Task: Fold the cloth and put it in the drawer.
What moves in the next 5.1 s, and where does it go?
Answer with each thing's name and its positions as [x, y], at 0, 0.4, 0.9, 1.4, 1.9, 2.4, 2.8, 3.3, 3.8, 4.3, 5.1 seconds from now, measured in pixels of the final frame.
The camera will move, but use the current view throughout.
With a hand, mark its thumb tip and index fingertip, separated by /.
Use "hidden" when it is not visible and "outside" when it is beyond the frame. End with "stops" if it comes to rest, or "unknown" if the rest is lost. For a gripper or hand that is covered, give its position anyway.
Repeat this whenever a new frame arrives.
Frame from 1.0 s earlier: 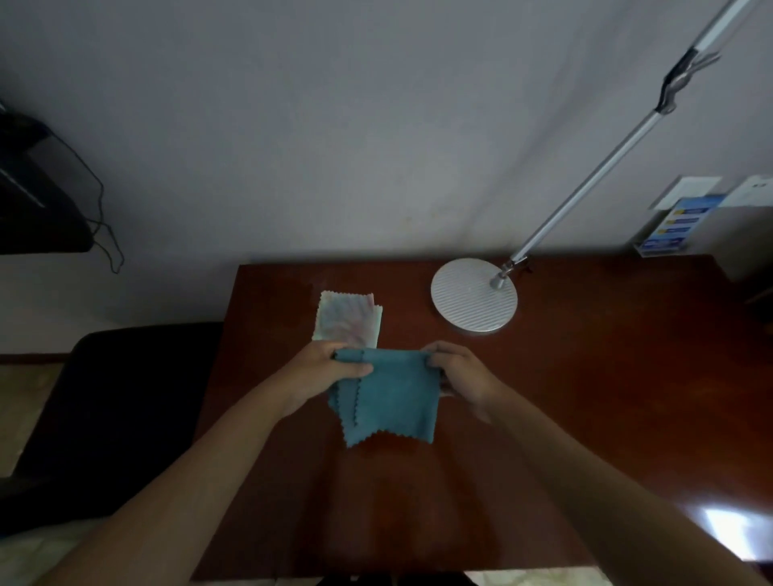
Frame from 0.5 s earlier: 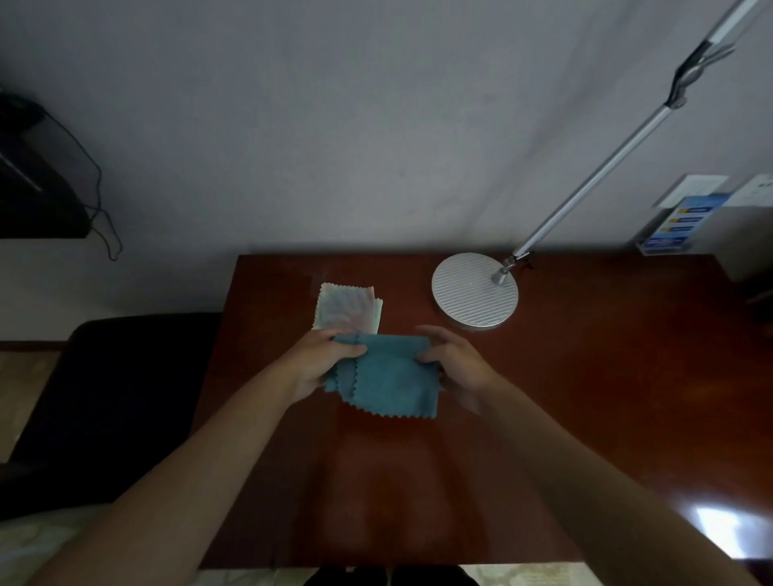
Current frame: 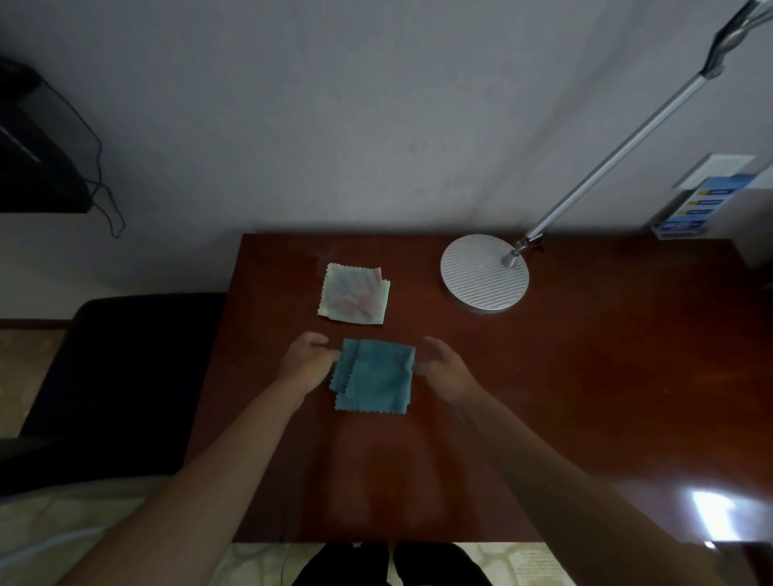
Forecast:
teal cloth: [374, 376] [374, 376] [374, 376] [374, 376] [374, 376] [374, 376] [374, 376] [379, 375] [349, 460] outside outside
wooden desk drawer: hidden hidden hidden hidden [351, 552] outside outside stops
left hand: [339, 351]/[331, 341] [351, 431]/[358, 431] [347, 539]/[354, 544] [367, 555]/[359, 543] outside outside [346, 545]/[350, 539] [365, 371]/[341, 362] [338, 453]/[336, 441] outside [323, 312]/[305, 303]
right hand: [414, 367]/[421, 341] [415, 447]/[405, 436] [411, 544]/[397, 543] [415, 572]/[410, 557] [404, 577]/[396, 549] outside [384, 548]/[378, 543] [404, 375]/[428, 361] [361, 464]/[362, 450] outside [372, 321]/[377, 316]

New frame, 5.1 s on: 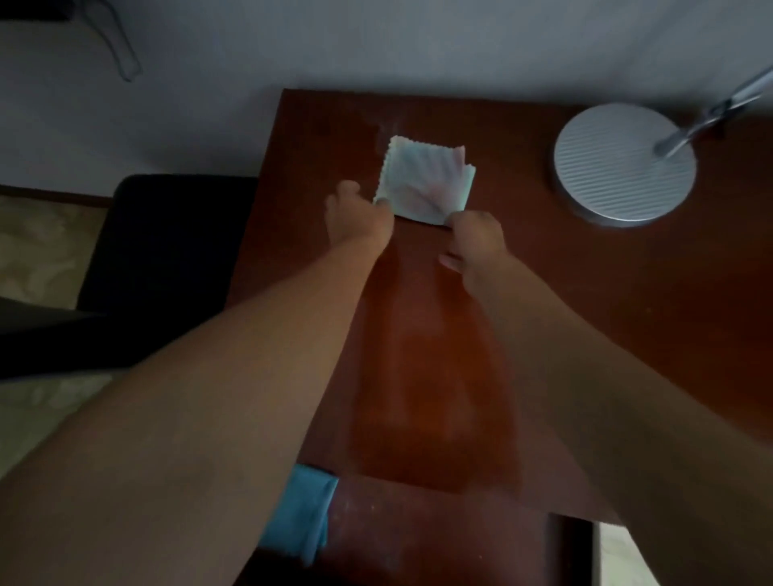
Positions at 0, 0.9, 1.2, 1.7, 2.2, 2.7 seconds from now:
white and pink cloth: [425, 181] [373, 418] [371, 522] [354, 554] [354, 554] hidden
wooden desk drawer: [429, 538] [429, 538] [429, 538] [399, 536] [405, 497] hidden
left hand: [379, 200]/[356, 186] [340, 458]/[332, 437] [336, 574]/[328, 555] outside [349, 545]/[313, 578] [367, 468]/[376, 473]
right hand: [446, 218]/[453, 213] [399, 464]/[392, 448] [404, 581]/[397, 550] outside [383, 556]/[417, 560] [398, 513]/[397, 497]

